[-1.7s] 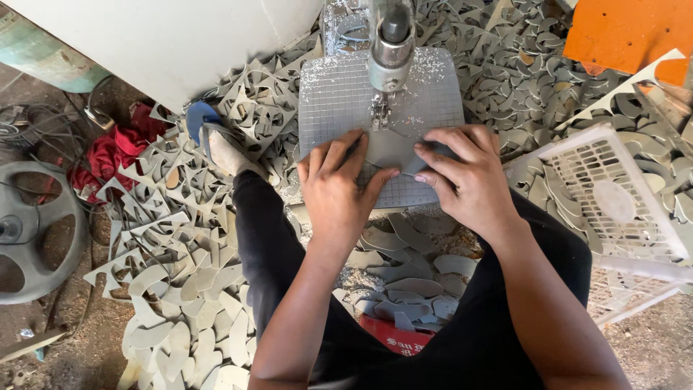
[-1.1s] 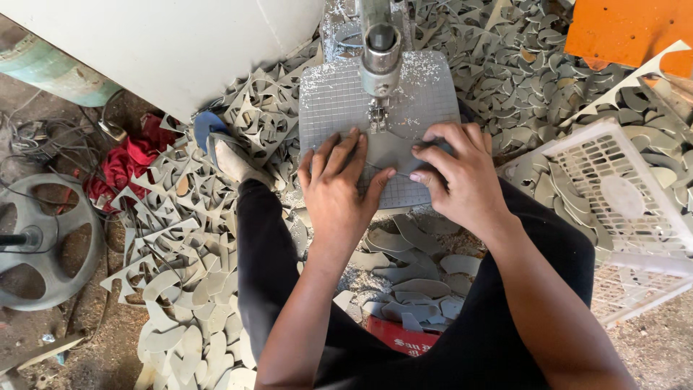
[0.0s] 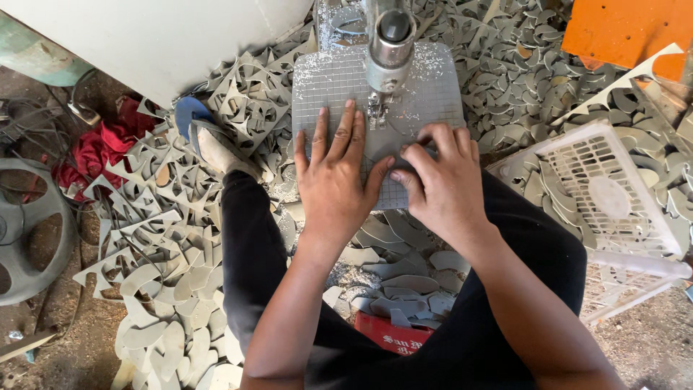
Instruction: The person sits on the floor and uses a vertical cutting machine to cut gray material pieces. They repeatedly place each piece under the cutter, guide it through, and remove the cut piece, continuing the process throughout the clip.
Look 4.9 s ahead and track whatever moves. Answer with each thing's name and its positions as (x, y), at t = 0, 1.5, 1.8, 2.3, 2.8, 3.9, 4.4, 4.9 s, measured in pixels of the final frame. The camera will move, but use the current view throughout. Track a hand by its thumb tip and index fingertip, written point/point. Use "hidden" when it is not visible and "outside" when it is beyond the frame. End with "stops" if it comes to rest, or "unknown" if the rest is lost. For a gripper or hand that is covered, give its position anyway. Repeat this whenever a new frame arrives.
curved gray sheet piece: (384, 145) (403, 148) (408, 147) (406, 151) (404, 147) (403, 140) (396, 142) (388, 137)
left hand: (391, 159)/(359, 113) (396, 147)/(380, 115) (398, 147)/(380, 114) (394, 146)/(378, 113) (394, 142)/(382, 104) (400, 152)/(385, 112) (391, 149)/(382, 108) (380, 139)/(364, 109)
right hand: (399, 175)/(409, 160) (394, 174)/(416, 155) (422, 181)/(446, 166) (416, 178)/(438, 169) (411, 174)/(433, 169) (406, 180)/(426, 159) (394, 183)/(423, 107) (379, 177)/(418, 111)

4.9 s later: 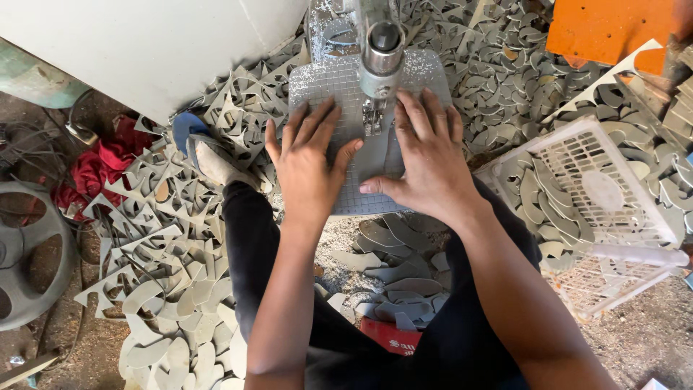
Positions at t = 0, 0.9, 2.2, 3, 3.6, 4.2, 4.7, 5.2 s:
curved gray sheet piece: (372, 143) (374, 140) (367, 123) (372, 110) (411, 110) (399, 177) hidden hidden
left hand: (363, 145)/(341, 111) (380, 171)/(352, 133) (351, 146)/(337, 119) (355, 123)/(340, 97) (344, 101)/(327, 99) (364, 188)/(354, 181) (368, 131)/(361, 129) (372, 137)/(366, 138)
right hand: (365, 190)/(406, 109) (380, 195)/(408, 107) (390, 198)/(408, 130) (392, 196)/(404, 135) (421, 160)/(426, 111) (437, 183)/(435, 156) (488, 170)/(501, 165) (391, 215)/(402, 181)

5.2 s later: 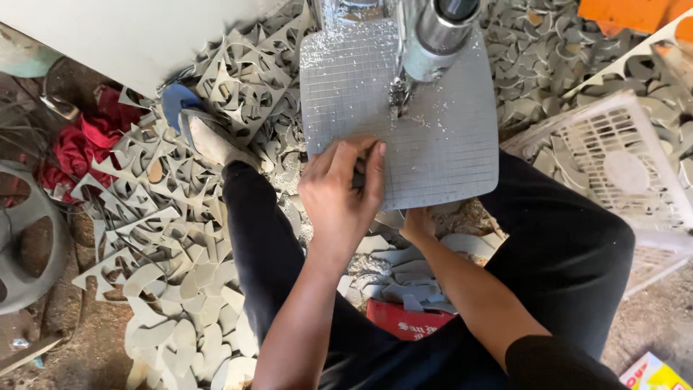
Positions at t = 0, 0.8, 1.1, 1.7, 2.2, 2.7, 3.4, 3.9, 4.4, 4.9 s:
curved gray sheet piece: hidden (475, 158) (478, 150) (415, 165) (415, 149) (408, 137) (406, 133) (403, 132) (400, 128) (398, 128)
left hand: (376, 146)/(367, 147) (412, 201)/(417, 183) (471, 225)/(451, 172) (411, 186)/(390, 158) (396, 175)/(371, 163) (395, 167)/(375, 142) (393, 163)/(368, 140) (388, 158)/(367, 133) (380, 153)/(362, 122) (372, 143)/(359, 110)
right hand: (395, 227)/(410, 183) (512, 151)/(474, 149) (507, 148)/(487, 138) (426, 193)/(429, 171) (456, 152)/(455, 131) (438, 147)/(447, 109) (432, 142)/(443, 105) (430, 141)/(442, 105) (426, 140)/(445, 113) (417, 147)/(442, 129)

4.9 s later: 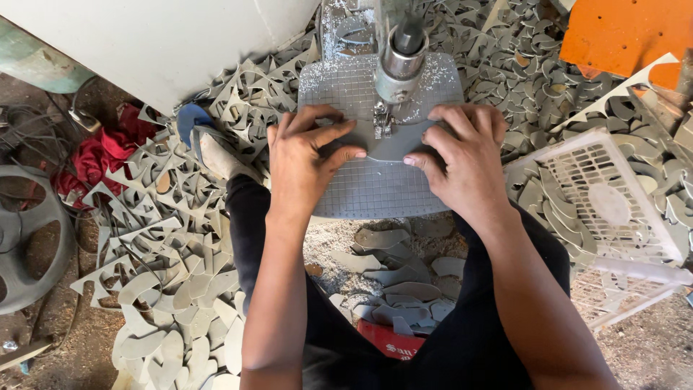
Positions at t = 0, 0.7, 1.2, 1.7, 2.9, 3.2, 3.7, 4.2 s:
left hand: (363, 154)/(352, 124) (393, 160)/(342, 116) (403, 164)/(348, 104) (401, 171)/(360, 93) (391, 160)/(364, 105) (394, 174)/(367, 129) (383, 167)/(371, 122) (377, 158)/(374, 115)
right hand: (405, 162)/(428, 145) (420, 169)/(427, 154) (414, 175)/(424, 158) (404, 179)/(422, 168) (398, 186)/(426, 159) (393, 188)/(420, 144) (377, 186)/(414, 118) (369, 175)/(414, 114)

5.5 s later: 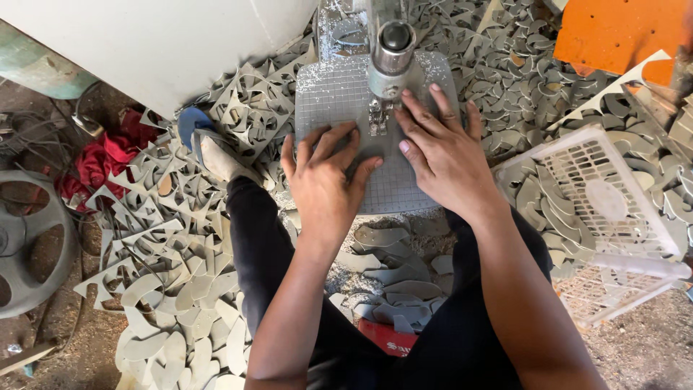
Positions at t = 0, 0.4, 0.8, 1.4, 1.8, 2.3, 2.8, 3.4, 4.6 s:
curved gray sheet piece: (381, 141) (379, 137) (377, 132) (377, 122) (378, 115) (378, 108) (377, 103) (351, 76) (389, 211)
left hand: (380, 164)/(357, 136) (378, 159)/(358, 131) (374, 155)/(356, 122) (374, 149)/(353, 114) (372, 146)/(356, 118) (368, 143)/(358, 112) (368, 138)/(360, 108) (347, 114)/(330, 97) (365, 233)/(369, 224)
right hand: (404, 143)/(400, 114) (403, 141)/(399, 110) (405, 142)/(403, 110) (403, 141)/(404, 113) (403, 141)/(406, 111) (406, 140)/(408, 110) (406, 133)/(408, 104) (416, 144)/(426, 122) (429, 264)/(415, 244)

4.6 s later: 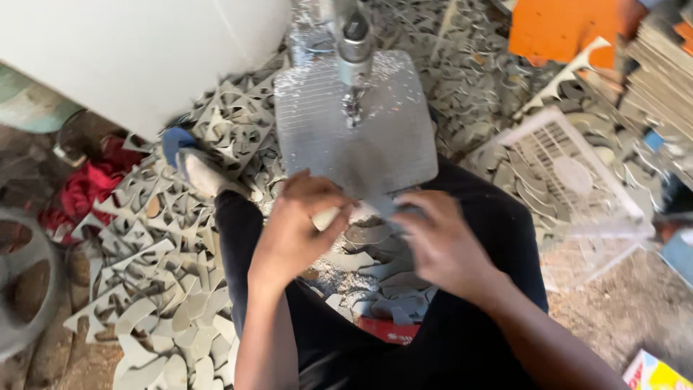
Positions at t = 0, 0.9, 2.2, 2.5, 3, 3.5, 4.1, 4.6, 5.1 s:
curved gray sheet piece: hidden hidden (376, 169) (373, 158) (369, 145) (365, 142) (366, 138) stops
left hand: (350, 212)/(352, 204) (339, 163)/(337, 159) (356, 198)/(341, 166) (344, 187)/(337, 166) (352, 172)/(340, 151) (353, 163)/(339, 141) (352, 159)/(339, 138) (347, 153)/(337, 129) (354, 152)/(325, 124)
right hand: (413, 241)/(398, 222) (365, 237)/(359, 206) (388, 182)/(376, 186) (408, 170)/(413, 145) (389, 159)/(395, 139) (379, 157)/(392, 131) (377, 152)/(395, 131) (375, 153)/(394, 130) (370, 152)/(394, 135)

